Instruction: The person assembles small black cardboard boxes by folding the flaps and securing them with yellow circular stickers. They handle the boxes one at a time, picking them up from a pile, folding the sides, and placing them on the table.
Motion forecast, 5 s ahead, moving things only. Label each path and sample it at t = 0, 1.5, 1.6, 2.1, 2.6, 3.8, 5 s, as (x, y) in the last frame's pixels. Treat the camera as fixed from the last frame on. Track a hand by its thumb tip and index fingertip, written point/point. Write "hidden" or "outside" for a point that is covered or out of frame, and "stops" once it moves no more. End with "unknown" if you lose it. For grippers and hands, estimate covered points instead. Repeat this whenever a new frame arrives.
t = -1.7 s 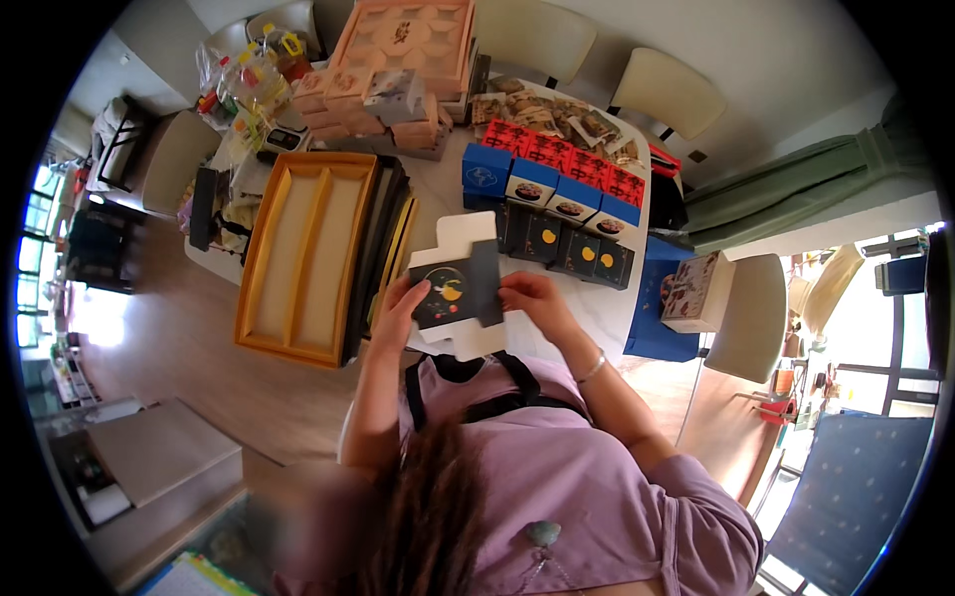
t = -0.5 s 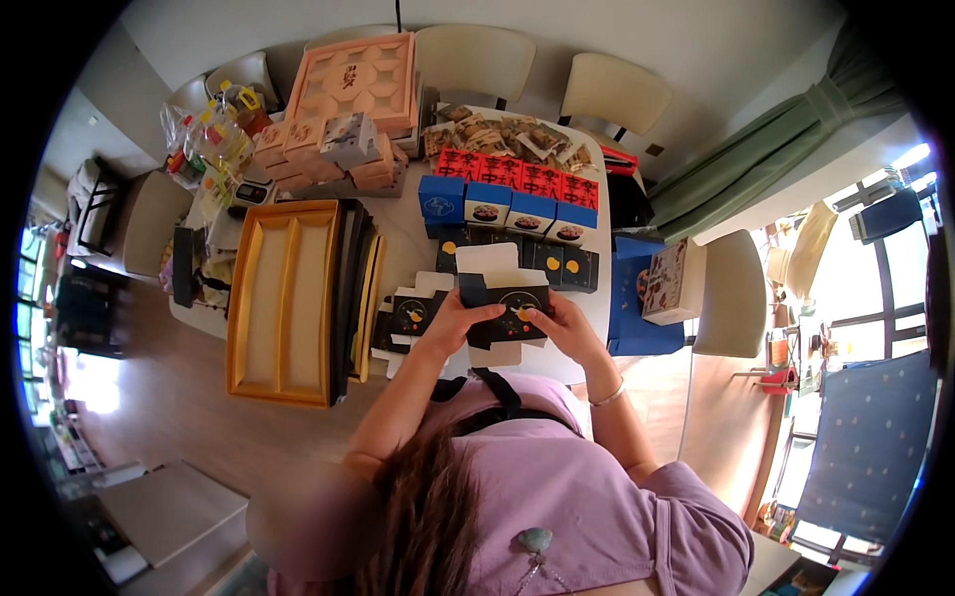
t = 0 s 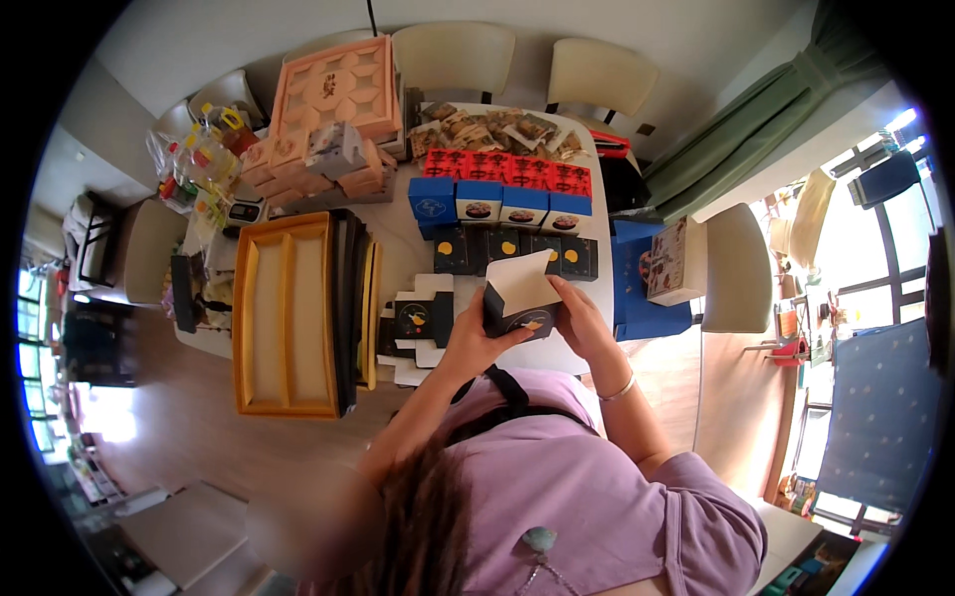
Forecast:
left hand: (531, 334)/(505, 286) (527, 337)/(502, 283) (524, 337)/(497, 284) (515, 323)/(484, 257) (518, 324)/(491, 258) (520, 328)/(506, 282) (491, 287)/(510, 292)
right hand: (558, 279)/(536, 275) (533, 297)/(523, 276) (527, 303)/(518, 278) (539, 285)/(536, 272) (533, 293)/(539, 294) (516, 316)/(524, 297) (535, 310)/(530, 290)

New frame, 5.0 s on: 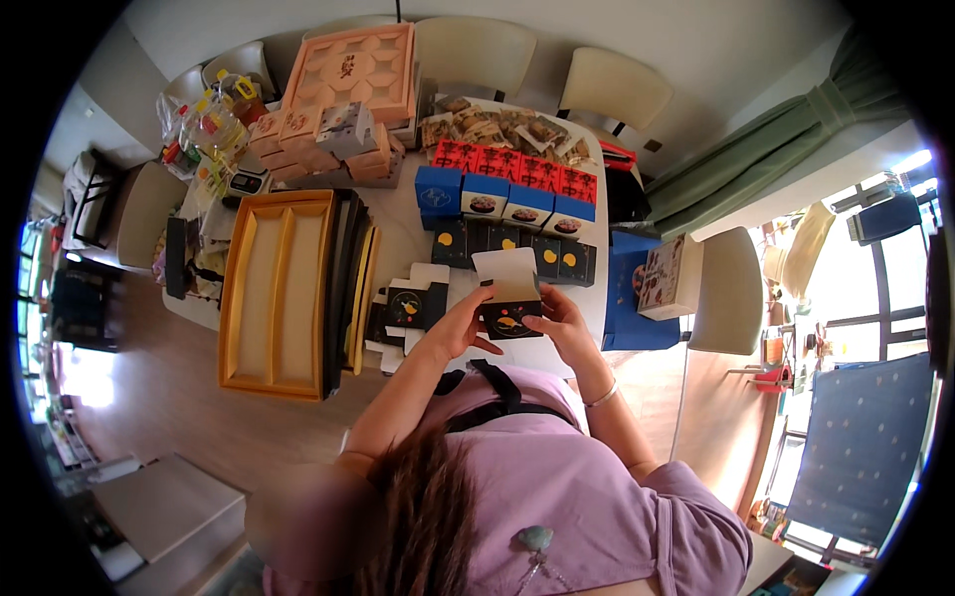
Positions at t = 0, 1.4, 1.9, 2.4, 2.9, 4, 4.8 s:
black cardboard box with gold ring design: (510, 308) (519, 299) (518, 296) (515, 296) (507, 297) (452, 229) (452, 229)
left hand: (489, 282)/(507, 290) (517, 321)/(500, 274) (519, 317)/(501, 263) (518, 314)/(499, 256) (511, 318)/(492, 268) (403, 313)/(389, 301) (418, 300)/(415, 294)
right hand: (531, 310)/(528, 290) (538, 291)/(528, 276) (528, 295)/(525, 278) (522, 298)/(520, 281) (507, 300)/(511, 281) (456, 322)/(457, 317) (467, 288)/(467, 288)

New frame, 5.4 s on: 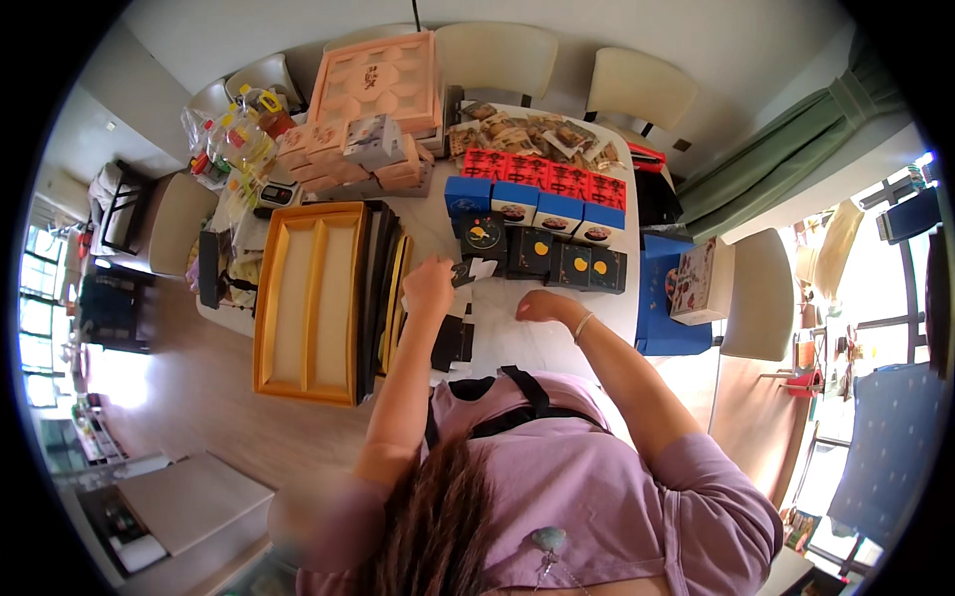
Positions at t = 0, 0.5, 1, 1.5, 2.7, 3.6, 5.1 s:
black cardboard box with gold ring design: (458, 276) (465, 285) (471, 290) (510, 295) (531, 298) (541, 313) (556, 309)
left hand: (446, 280)/(448, 272) (452, 287)/(452, 282) (455, 288)/(452, 282) (490, 294)/(484, 288) (538, 302)/(514, 256) (529, 304)/(522, 284) (567, 345)/(541, 259)
right hand: (518, 317)/(522, 316) (534, 297)/(530, 285) (540, 311)/(539, 306) (571, 302)/(569, 297) (538, 309)/(538, 288) (585, 274)/(565, 265) (588, 276)/(580, 269)

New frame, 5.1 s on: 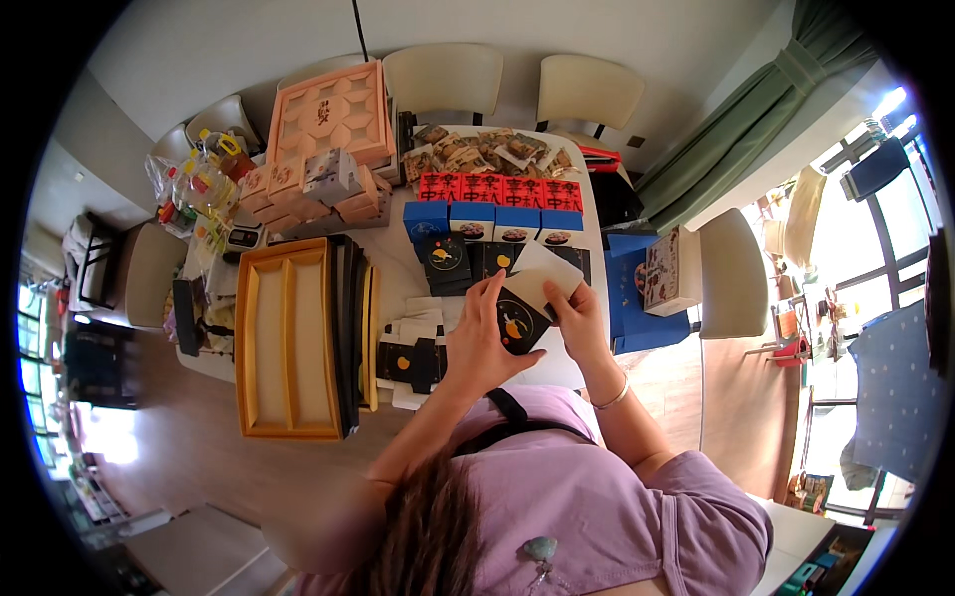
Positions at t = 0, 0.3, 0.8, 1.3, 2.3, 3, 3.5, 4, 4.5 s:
black cardboard box with gold ring design: (521, 317) (519, 314) (522, 317) (519, 319) (521, 316) (512, 310) (517, 320) (508, 303) (517, 323)
left hand: (539, 352)/(500, 272) (524, 346)/(501, 281) (523, 347)/(512, 290) (520, 344)/(513, 289) (525, 345)/(502, 280) (519, 338)/(510, 276) (517, 347)/(523, 290) (507, 310)/(496, 288) (493, 299)/(510, 295)
right hand: (550, 282)/(541, 277) (580, 272)/(557, 268) (557, 291)/(552, 275) (536, 302)/(532, 280) (541, 300)/(544, 299) (529, 318)/(529, 288) (529, 320)/(531, 287) (531, 322)/(532, 288) (535, 333)/(534, 304)

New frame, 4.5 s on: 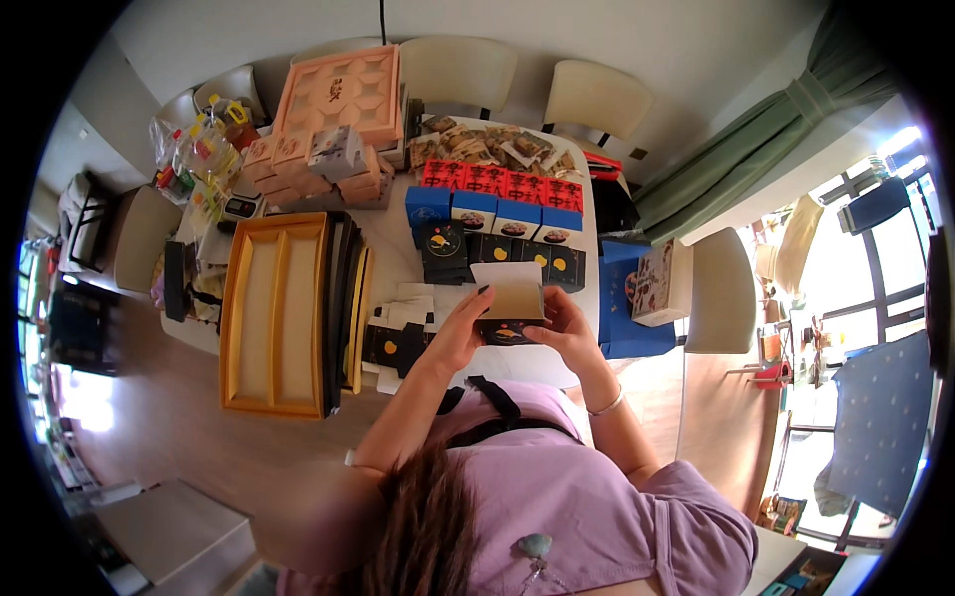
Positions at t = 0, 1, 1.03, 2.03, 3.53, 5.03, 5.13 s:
black cardboard box with gold ring design: (510, 314) (525, 314) (525, 315) (521, 315) (504, 306) (488, 254) (485, 255)
left hand: (488, 289)/(505, 286) (533, 344)/(512, 285) (532, 343)/(512, 285) (532, 339)/(509, 285) (520, 329)/(504, 279) (414, 283)/(406, 263) (395, 306)/(390, 287)
right hand: (528, 325)/(529, 297) (550, 288)/(544, 278) (552, 287)/(546, 276) (539, 297)/(535, 281) (521, 312)/(526, 295) (504, 276)/(507, 242) (508, 278)/(515, 252)

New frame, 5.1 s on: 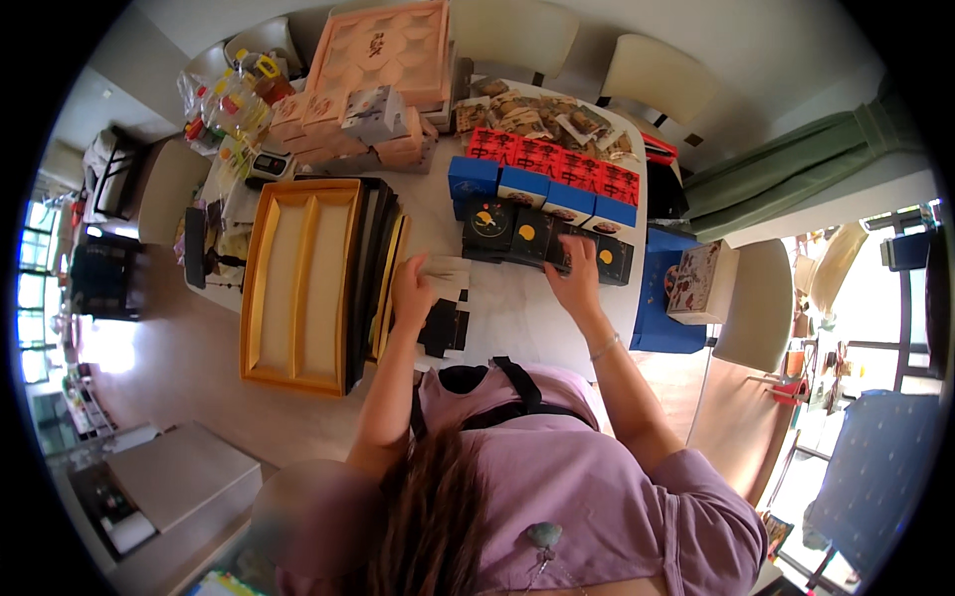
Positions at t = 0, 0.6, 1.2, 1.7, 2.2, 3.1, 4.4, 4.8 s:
black cardboard box with yellow moon: (439, 325) (443, 327) (443, 327) (460, 318) (449, 316) (560, 321) (620, 378) (608, 368)
left hand: (429, 277)/(425, 256) (449, 331)/(410, 308) (418, 313)/(409, 312) (444, 300)/(442, 277) (437, 301)/(439, 279) (511, 282)/(517, 246) (567, 292)/(577, 282) (571, 289)/(576, 292)
right hand: (551, 263)/(562, 238) (473, 323)/(476, 310) (488, 310)/(487, 300) (484, 289)/(486, 268) (469, 282)/(464, 258) (547, 303)/(564, 265) (633, 276)/(627, 251) (625, 285)/(624, 260)

